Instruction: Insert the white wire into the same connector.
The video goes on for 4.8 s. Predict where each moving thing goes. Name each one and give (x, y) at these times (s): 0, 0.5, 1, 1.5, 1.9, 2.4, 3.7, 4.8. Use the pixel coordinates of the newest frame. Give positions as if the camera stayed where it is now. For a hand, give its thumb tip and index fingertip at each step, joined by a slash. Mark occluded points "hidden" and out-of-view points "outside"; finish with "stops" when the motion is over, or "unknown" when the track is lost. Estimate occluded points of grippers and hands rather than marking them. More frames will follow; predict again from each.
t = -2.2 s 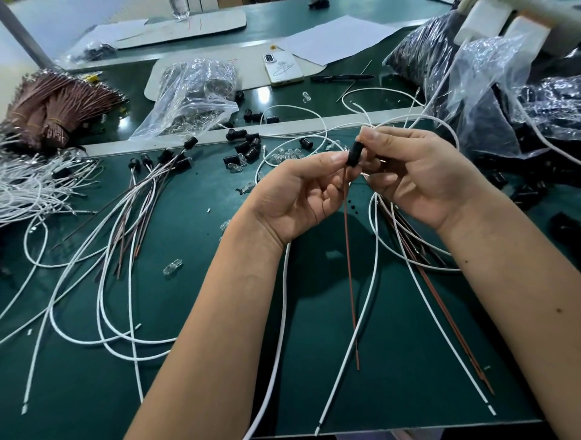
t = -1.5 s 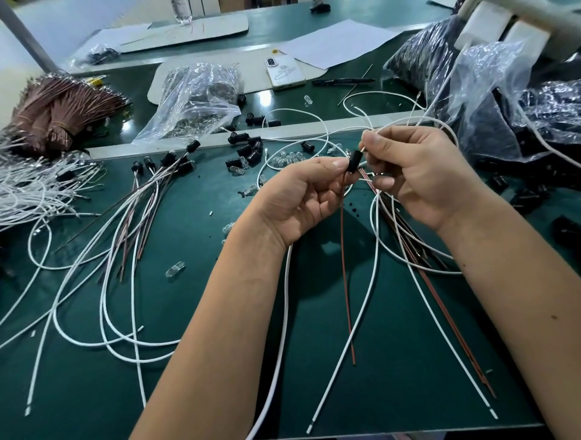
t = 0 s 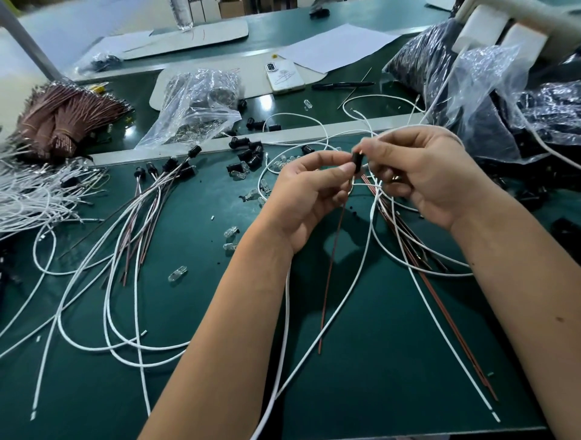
black connector socket: (357, 162) (334, 145) (334, 141) (322, 148) (298, 139) (324, 155) (335, 150) (341, 140)
white wire: (434, 126) (394, 97) (409, 91) (350, 80) (318, 168) (299, 268) (310, 343) (309, 320)
short brown wire: (330, 263) (349, 242) (349, 247) (345, 243) (339, 235) (320, 263) (329, 252) (337, 246)
left hand: (351, 175)/(353, 165) (338, 159)/(341, 149) (349, 153)/(350, 150) (321, 135)/(326, 142) (297, 126)/(301, 136) (326, 148)/(327, 156) (347, 159)/(336, 151) (351, 155)/(346, 141)
right hand: (363, 145)/(359, 154) (345, 154)/(347, 160) (343, 159)/(343, 164) (334, 168)/(340, 175) (333, 183)/(335, 193) (326, 190)/(327, 209) (333, 186)/(336, 193) (347, 169)/(350, 171)

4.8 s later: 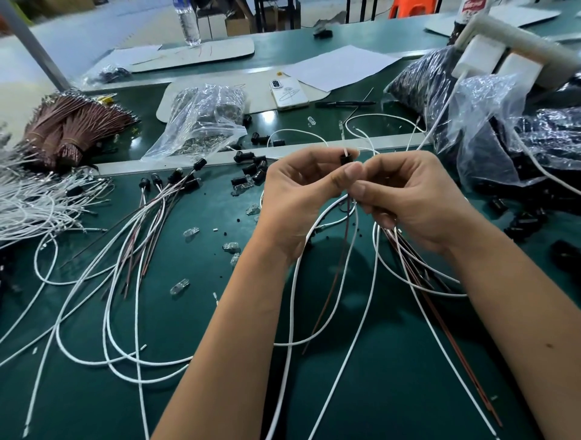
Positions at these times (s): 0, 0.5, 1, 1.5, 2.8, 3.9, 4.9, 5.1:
white wire: (311, 337) (323, 315) (329, 307) (333, 313) (335, 315) (343, 314) stops
short brown wire: (340, 263) (328, 250) (326, 245) (333, 247) (326, 239) (330, 242) (330, 239) (332, 237)
left hand: (356, 175)/(351, 161) (353, 179)/(344, 163) (359, 180)/(348, 160) (352, 175)/(341, 160) (366, 185)/(359, 163) (362, 187)/(348, 166) (359, 184)/(349, 152) (360, 185)/(350, 147)
right hand: (352, 188)/(354, 190) (345, 189)/(347, 187) (347, 177)/(343, 172) (346, 179)/(340, 177) (352, 177)/(358, 161) (348, 181)/(353, 181) (351, 167)/(347, 159) (356, 166)/(350, 158)

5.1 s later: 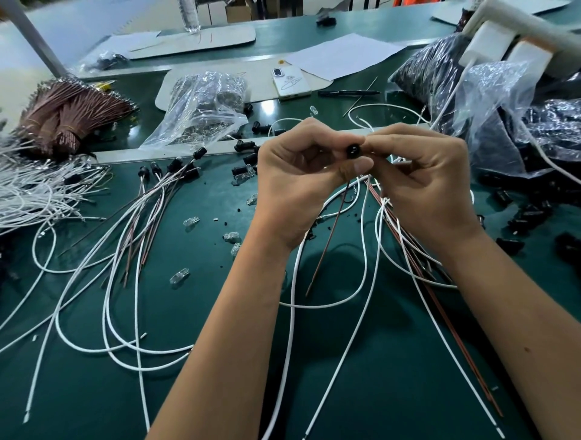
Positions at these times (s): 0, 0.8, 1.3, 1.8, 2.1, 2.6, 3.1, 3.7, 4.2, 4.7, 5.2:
black connector socket: (353, 151) (351, 146) (346, 141) (342, 148) (346, 146) (350, 146) (344, 146) (350, 151) (346, 162) (340, 148) (346, 145)
white wire: (345, 300) (343, 298) (348, 321) (356, 325) (357, 324) (355, 325) (353, 325) (357, 330) (358, 328) (359, 323) (360, 322)
short brown wire: (334, 227) (336, 230) (375, 239) (378, 241) (378, 240) (366, 246) (368, 242) (375, 243) (375, 248) (363, 236) (364, 234)
left hand: (365, 173)/(355, 134) (364, 167)/(352, 139) (336, 150)/(342, 145) (332, 151)/(342, 148) (340, 148)/(344, 144) (345, 150)/(347, 145) (340, 149)/(342, 145) (343, 154)/(347, 148) (345, 160)/(348, 163) (351, 160)/(344, 150) (355, 161)/(346, 146)
right hand: (360, 154)/(354, 146) (355, 152)/(348, 145) (359, 159)/(355, 162) (358, 156)/(356, 167) (359, 154)/(358, 166) (367, 154)/(366, 167) (357, 152)/(353, 161) (360, 155)/(358, 167) (354, 160)/(355, 170) (353, 160)/(351, 155) (355, 153)/(356, 149)

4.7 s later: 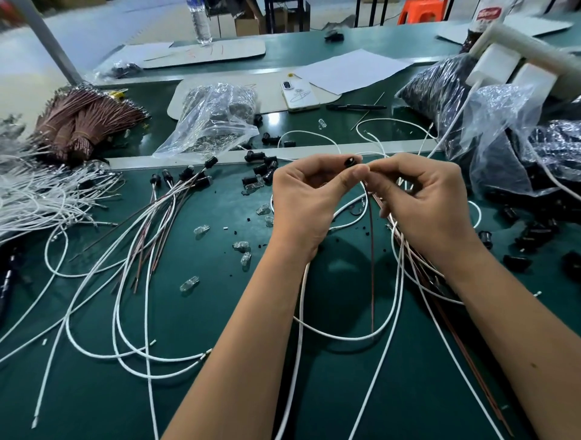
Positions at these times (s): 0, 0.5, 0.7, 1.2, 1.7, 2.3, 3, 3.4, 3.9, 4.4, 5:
black connector socket: (351, 163) (357, 161) (356, 159) (355, 157) (348, 158) (362, 169) (370, 168) (367, 171) (361, 155) (351, 162) (339, 167)
white wire: (368, 337) (369, 336) (369, 335) (369, 336) (368, 334) (367, 338) (370, 341) (369, 336) (368, 348) (372, 358) (375, 341)
short brown wire: (372, 249) (373, 248) (375, 247) (375, 247) (373, 253) (356, 251) (354, 249) (350, 250) (395, 231) (406, 258) (404, 257)
left hand: (361, 175)/(355, 165) (366, 176)/(357, 162) (366, 174)/(357, 161) (362, 175)/(354, 161) (356, 170)/(348, 161) (366, 186)/(359, 161) (375, 183)/(369, 155) (375, 186)/(370, 161) (367, 175)/(363, 159) (362, 172)/(357, 170) (341, 165)/(335, 170)
right hand: (363, 175)/(362, 170) (367, 169)/(367, 165) (368, 169)/(369, 168) (365, 172)/(367, 169) (361, 181)/(361, 182) (365, 175)/(358, 173) (376, 169)/(372, 162) (368, 177)/(366, 170) (368, 181)/(366, 179) (367, 175)/(364, 183) (368, 171)/(386, 157)

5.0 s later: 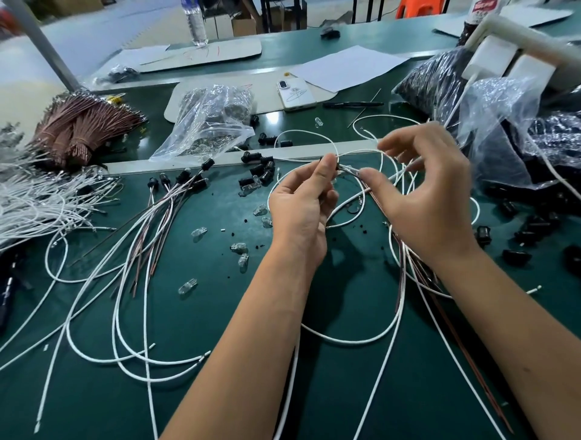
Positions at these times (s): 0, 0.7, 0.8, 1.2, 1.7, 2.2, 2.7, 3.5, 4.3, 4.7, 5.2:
black connector socket: (334, 165) (342, 175) (343, 175) (338, 176) (329, 166) (344, 161) (356, 157) (366, 156) (371, 157) (369, 160) (331, 150)
white wire: (374, 339) (378, 342) (379, 341) (378, 341) (380, 328) (383, 323) (388, 313) (391, 310) (394, 309) (392, 306) (391, 298)
short brown wire: (401, 254) (407, 286) (406, 288) hidden hidden hidden hidden (375, 218) (378, 220) (377, 220) (357, 177)
left hand: (336, 163)/(330, 169) (348, 171)/(344, 179) (349, 173)/(345, 181) (349, 178)/(345, 185) (339, 170)/(331, 172) (354, 172)/(346, 168) (363, 171)/(354, 155) (369, 170)/(362, 148) (373, 172)/(366, 146) (371, 174)/(365, 152) (339, 160)/(333, 156)
right hand: (362, 169)/(381, 154) (361, 178)/(364, 183) (362, 180)/(366, 184) (361, 182)/(361, 189) (357, 180)/(354, 182) (361, 171)/(357, 176) (363, 165)/(361, 163) (359, 166)/(365, 161) (365, 166)/(365, 161) (361, 168)/(360, 171) (344, 176)/(361, 167)

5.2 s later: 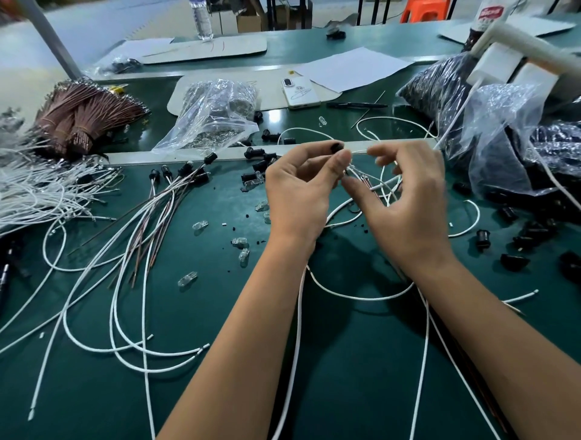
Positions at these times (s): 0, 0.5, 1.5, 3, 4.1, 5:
black connector socket: (337, 148) (341, 159) (208, 111) (346, 196) (356, 198) (359, 193)
white wire: (390, 298) (425, 352) (315, 275) (331, 346) (332, 356) (333, 360)
short brown wire: (361, 176) (386, 267) (236, 202) hidden hidden hidden
left hand: (344, 159)/(338, 154) (353, 171)/(346, 167) (214, 125)/(240, 117) (343, 206)/(348, 194) (354, 206)/(356, 196) (357, 203)/(358, 191)
right hand: (348, 174)/(365, 166) (348, 181)/(347, 195) (254, 240)/(264, 234) (355, 195)/(355, 190) (362, 196)/(363, 191) (367, 193)/(368, 190)

